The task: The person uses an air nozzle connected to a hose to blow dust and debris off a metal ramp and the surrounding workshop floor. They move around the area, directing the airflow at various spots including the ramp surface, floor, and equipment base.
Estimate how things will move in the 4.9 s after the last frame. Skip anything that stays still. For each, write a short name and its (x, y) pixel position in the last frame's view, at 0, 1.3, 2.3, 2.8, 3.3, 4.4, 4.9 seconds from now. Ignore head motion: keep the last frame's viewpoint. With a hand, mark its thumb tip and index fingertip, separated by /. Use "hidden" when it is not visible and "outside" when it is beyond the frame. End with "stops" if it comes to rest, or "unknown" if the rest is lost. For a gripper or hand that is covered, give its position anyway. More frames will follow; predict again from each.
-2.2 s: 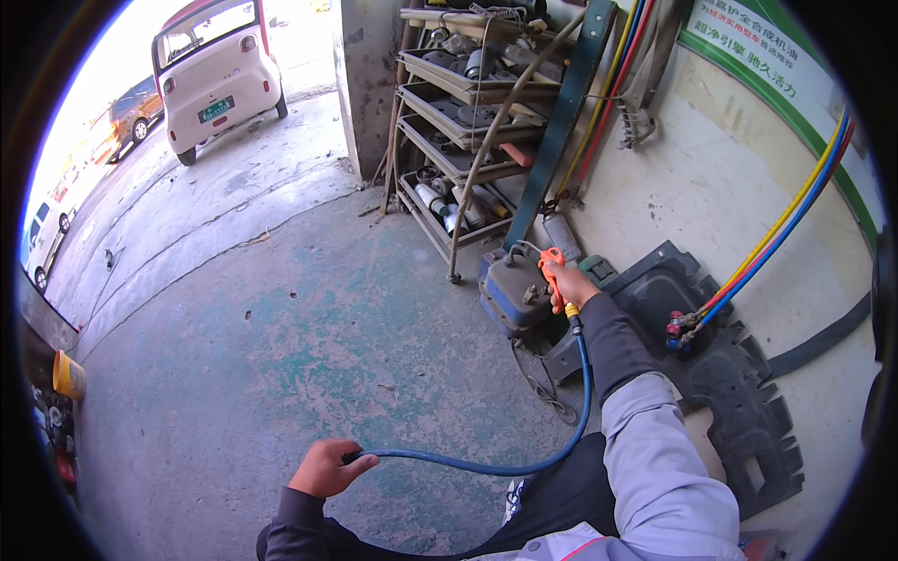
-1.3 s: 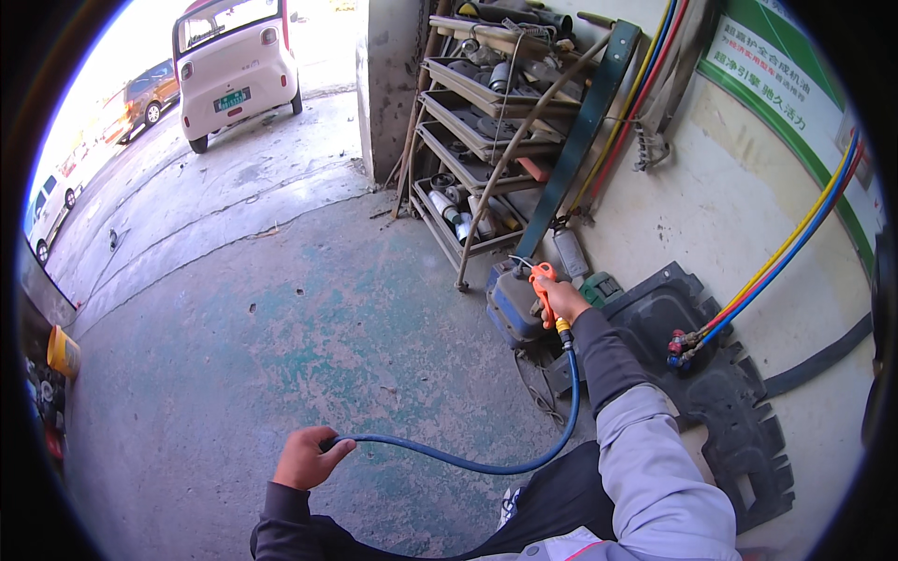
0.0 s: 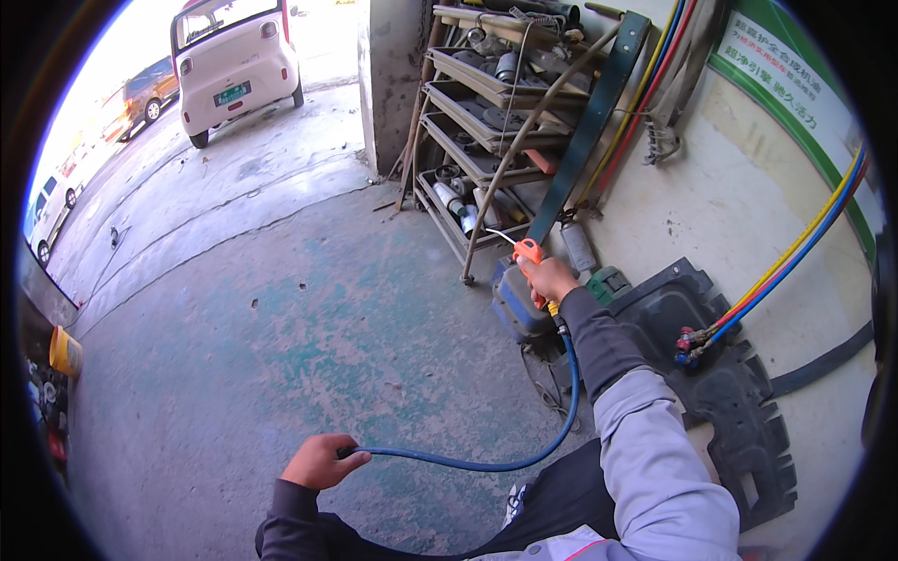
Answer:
orange air blow gun: (530, 261) (401, 375) (246, 342) (186, 346) (141, 417) (42, 304) (67, 285)
blue air hose: (484, 466) (384, 533) (296, 492) (273, 520) (218, 504) (79, 341) (58, 352)
left hand: (369, 458)/(355, 455) (321, 479)/(309, 471) (258, 473)/(251, 468) (212, 430)/(225, 420) (158, 438)/(162, 438) (115, 391)/(117, 400) (62, 414)/(64, 437)
right hand: (522, 256)/(532, 284) (389, 382)/(404, 396) (241, 353)/(265, 354) (184, 360)/(209, 357) (147, 443)/(157, 417) (43, 307)/(51, 295) (67, 284)/(73, 278)

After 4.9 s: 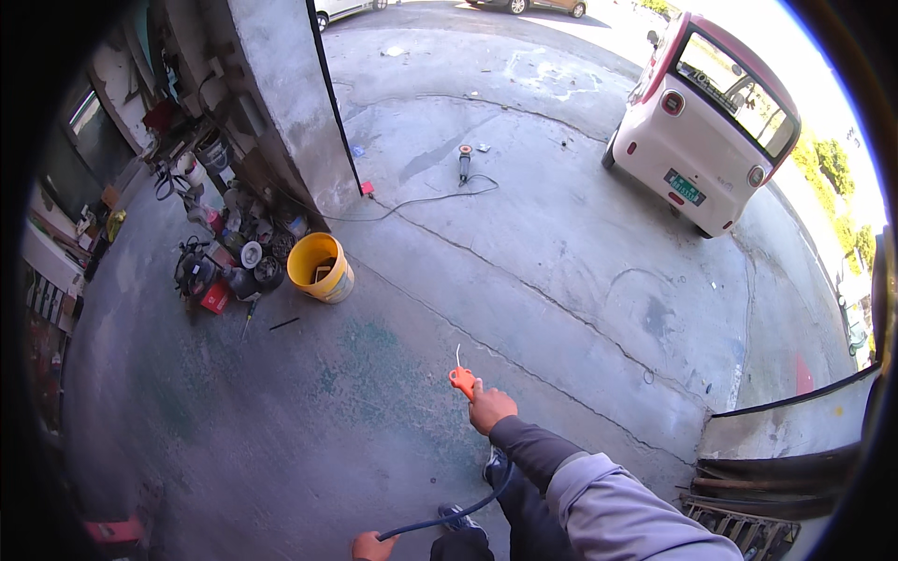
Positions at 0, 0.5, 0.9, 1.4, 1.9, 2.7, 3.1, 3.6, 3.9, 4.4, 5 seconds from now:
orange air blow gun: (464, 381) (501, 249) (438, 238) (424, 193) (462, 153) (468, 145) (493, 151) (524, 163) (521, 163) (487, 165) (470, 191)
blue air hose: (449, 518) (473, 366) (459, 313) (414, 261) (452, 215) (478, 197) (488, 201) (497, 207) (496, 206) (473, 218) (482, 239)
left hand: (398, 536)/(381, 546) (431, 385)/(407, 402) (403, 326)/(385, 341) (357, 295)/(340, 308) (414, 256)/(403, 270) (444, 232)/(434, 244) (445, 232)/(435, 244) (447, 232)/(437, 243) (445, 234)/(436, 243) (436, 249)/(428, 263) (443, 280)/(437, 294)
right hand: (477, 401)/(481, 381) (506, 264)/(514, 252) (445, 243)/(452, 238) (422, 199)/(435, 205) (461, 158)/(473, 163) (469, 150)/(479, 154) (492, 154)/(503, 161) (520, 166)/(532, 174) (516, 166)/(528, 173) (482, 172)/(494, 177) (469, 195)/(483, 198)

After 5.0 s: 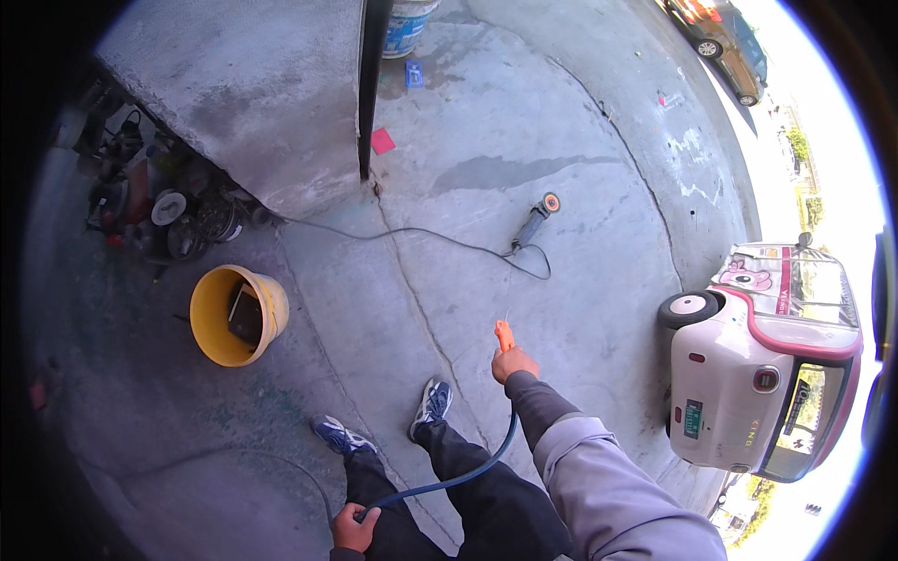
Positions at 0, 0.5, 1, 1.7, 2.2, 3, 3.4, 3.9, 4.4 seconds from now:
orange air blow gun: (505, 335) (458, 320) (441, 314) (397, 326) (327, 340) (277, 288) (136, 331) (138, 277) (106, 329)
blue air hose: (456, 481) (436, 468) (452, 376) (413, 397) (378, 412) (332, 457) (193, 488) (112, 435) (90, 445)
corded angle grinder: (533, 223) (533, 223) (532, 224) (421, 247) (317, 235) stops
left hand: (379, 511)/(365, 513) (398, 486)/(396, 486) (455, 404)/(457, 410) (424, 436)/(424, 423) (395, 454)/(395, 447) (319, 535)/(322, 532) (208, 558)/outside (92, 476)/(95, 486) unknown
right hand: (498, 349)/(512, 358) (447, 330)/(454, 348) (506, 258)/(523, 263) (454, 258)/(450, 242) (351, 283)/(353, 265) (284, 323)/(304, 311) (140, 353)/(146, 333) (135, 296)/(146, 288) (106, 332)/(109, 342)

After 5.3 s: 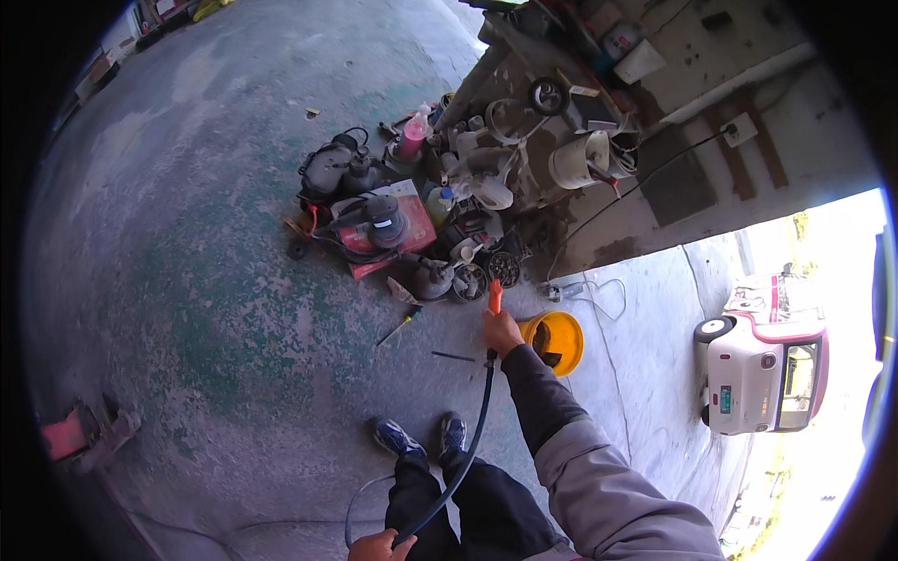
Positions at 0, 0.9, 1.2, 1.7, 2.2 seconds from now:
orange air blow gun: (495, 297) (520, 297) (536, 297) (539, 296) (518, 287)
blue air hose: (463, 470) (467, 459) (475, 456) (474, 453) (426, 434)
left hand: (415, 542)/(397, 537) (417, 525)/(390, 537) (425, 520)/(398, 532) (417, 520)/(394, 529) (332, 494)/(310, 501)
right hand: (483, 312)/(490, 320) (506, 309)/(509, 315) (526, 309)/(526, 314) (525, 312)/(527, 315) (500, 306)/(503, 309)

